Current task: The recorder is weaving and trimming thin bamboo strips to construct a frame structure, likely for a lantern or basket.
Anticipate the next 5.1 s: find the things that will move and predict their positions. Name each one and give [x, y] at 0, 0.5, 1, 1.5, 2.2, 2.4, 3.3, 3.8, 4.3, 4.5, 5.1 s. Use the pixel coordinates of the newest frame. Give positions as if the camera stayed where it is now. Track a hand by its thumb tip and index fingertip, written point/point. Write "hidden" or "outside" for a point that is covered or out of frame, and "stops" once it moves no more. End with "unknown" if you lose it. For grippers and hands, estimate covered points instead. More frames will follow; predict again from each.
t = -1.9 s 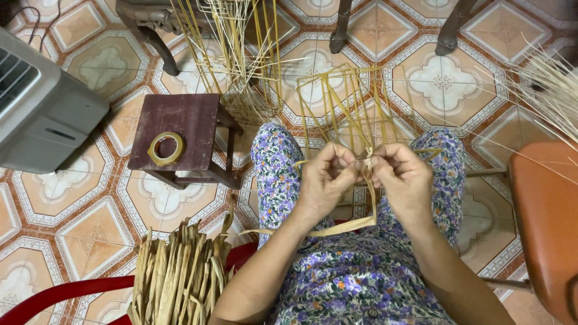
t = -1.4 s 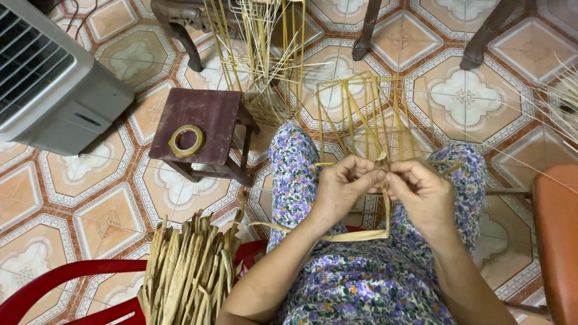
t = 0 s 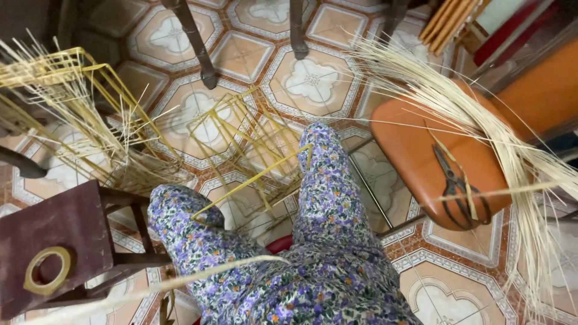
flat dried fibre strip: [95, 280] [123, 303] [270, 222] [313, 191] [216, 205] [217, 205] [233, 208] [185, 172] [221, 197] [219, 200] [224, 206]
yellow wire basket frame: [251, 149] [251, 149] [251, 149] [223, 152] [223, 149] [220, 151] [214, 154] [216, 154] [219, 150] stops

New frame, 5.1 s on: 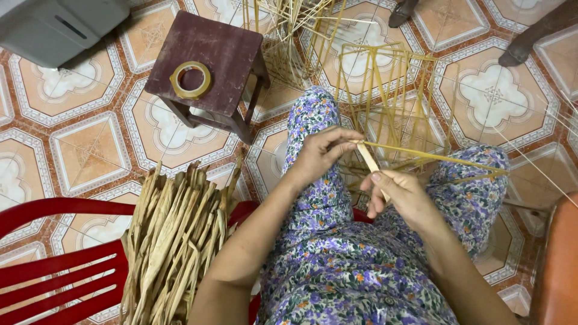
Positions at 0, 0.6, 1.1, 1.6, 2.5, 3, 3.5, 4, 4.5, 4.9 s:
flat dried fibre strip: [370, 162] [391, 64] [359, 123] [351, 118] [350, 124] [348, 123] [356, 142] stops
thin white bamboo strip: hidden hidden hidden outside hidden hidden outside outside [398, 256] [394, 248]
yellow wire basket frame: [393, 108] [388, 112] [393, 116] [397, 124] [405, 121] [401, 120] [396, 120] stops
left hand: [355, 150]/[361, 139] [359, 133]/[353, 141] [353, 135]/[351, 140] [340, 134]/[339, 139] [344, 133]/[341, 137] [341, 132]/[342, 129] [449, 206]/[455, 201] [420, 144]/[441, 152] [411, 164]/[428, 162] [430, 171]/[442, 170]
right hand: [377, 172]/[365, 184] [456, 94]/[428, 95] [399, 152]/[393, 142] outside unknown

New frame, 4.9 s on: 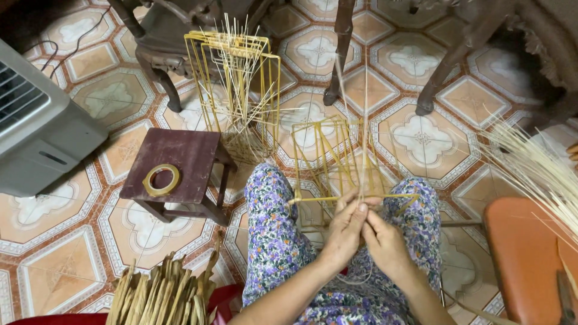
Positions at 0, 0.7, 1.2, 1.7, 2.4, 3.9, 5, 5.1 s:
flat dried fibre strip: [296, 194] [302, 192] [305, 191] [323, 156] [378, 130] [335, 144] [327, 210] [328, 212]
thin white bamboo strip: [354, 282] [327, 175] [353, 198] [385, 199] [381, 200] [372, 193] [376, 194] [377, 195]
yellow wire basket frame: [336, 167] [336, 167] [342, 158] stops
left hand: [360, 204]/[373, 200] [298, 157]/[314, 154] [315, 183]/[312, 191] [331, 180]/[340, 168] [311, 162]/[303, 150] [315, 188]/[311, 195] [344, 192]/[337, 201] [348, 194]/[344, 201]
right hand: [364, 221]/[360, 208] [433, 202]/[432, 205] [462, 169]/[461, 168] [321, 189]/[322, 188] [304, 194]/[313, 198] [351, 201]/[341, 198] [339, 216]/[332, 222] [343, 221]/[335, 225]

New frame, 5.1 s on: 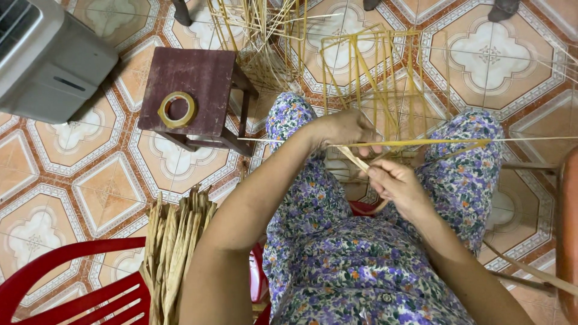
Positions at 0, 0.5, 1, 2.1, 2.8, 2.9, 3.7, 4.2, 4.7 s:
flat dried fibre strip: [355, 160] [356, 163] [352, 168] [354, 166] [413, 128] [429, 94] [363, 158] [397, 112] [391, 105]
thin white bamboo strip: [415, 141] [418, 137] [412, 138] [334, 127] [297, 107] [296, 106] [319, 89] [325, 108] [246, 125]
yellow wire basket frame: [381, 95] [384, 96] [383, 92] [386, 92] [378, 91] [377, 92] [375, 95] [377, 93] [393, 85]
left hand: [380, 139]/[375, 147] [384, 131]/[379, 134] [400, 141]/[398, 143] [341, 72]/[347, 76] [352, 150]/[345, 146] [350, 143]/[340, 140] [340, 122]/[342, 125] [326, 127]/[303, 94] [350, 143]/[347, 141]
right hand: [371, 169]/[362, 173] [371, 184]/[363, 188] [362, 189]/[358, 195] [369, 187]/[364, 194] [428, 129]/[401, 124] [437, 104]/[404, 96] [374, 161]/[367, 164] [415, 116]/[397, 122] [396, 92]/[380, 92]

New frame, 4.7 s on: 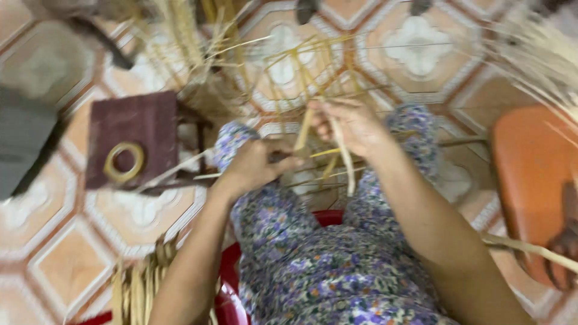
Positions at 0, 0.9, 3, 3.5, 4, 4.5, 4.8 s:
flat dried fibre strip: [321, 113] [321, 125] [281, 119] [274, 114] [275, 121] [292, 152] [299, 158]
thin white bamboo strip: [185, 165] hidden [209, 192] [216, 182] [209, 175] stops
thin white bamboo strip: hidden outside outside [418, 141] [394, 127] [397, 124] [400, 128]
yellow wire basket frame: [316, 95] [342, 107] [325, 109] [300, 105] [299, 107] [303, 103] [308, 104]
left hand: [293, 157]/[290, 155] [285, 153]/[287, 161] [284, 154]/[285, 152] [285, 152]/[282, 148] [286, 148]/[284, 145] [286, 143]/[283, 141] [292, 149]/[288, 157]
right hand: [321, 100]/[308, 103] outside outside [329, 116]/[326, 112] [297, 148]/[295, 149] [313, 167]/[309, 157] [302, 167]/[303, 156]

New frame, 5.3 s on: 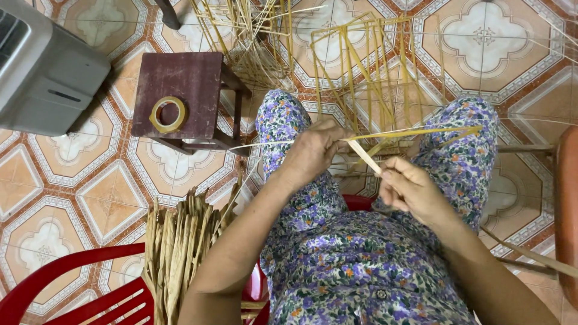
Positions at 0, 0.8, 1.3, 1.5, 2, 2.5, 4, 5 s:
flat dried fibre strip: [365, 156] [353, 143] [377, 154] [408, 138] [364, 140] [370, 158] [380, 162] [386, 159]
thin white bamboo strip: [470, 122] [465, 123] [472, 125] [507, 126] [474, 127] [485, 126] [367, 69] [370, 91]
yellow wire basket frame: [370, 86] [368, 86] [375, 85] [377, 88] [375, 87] [375, 86] [367, 90] [351, 94]
left hand: [348, 148]/[353, 138] [356, 137]/[346, 150] [347, 143]/[358, 137] [365, 147]/[365, 140] [360, 135]/[355, 136] [393, 136]/[384, 139] [374, 127]/[378, 128] [322, 156]/[322, 148]
right hand: [387, 171]/[381, 173] [364, 159]/[366, 136] [389, 158]/[381, 163] [415, 117]/[396, 117] [377, 163]/[372, 146] [384, 174]/[378, 171] [394, 179]/[384, 181] [411, 178]/[400, 182]

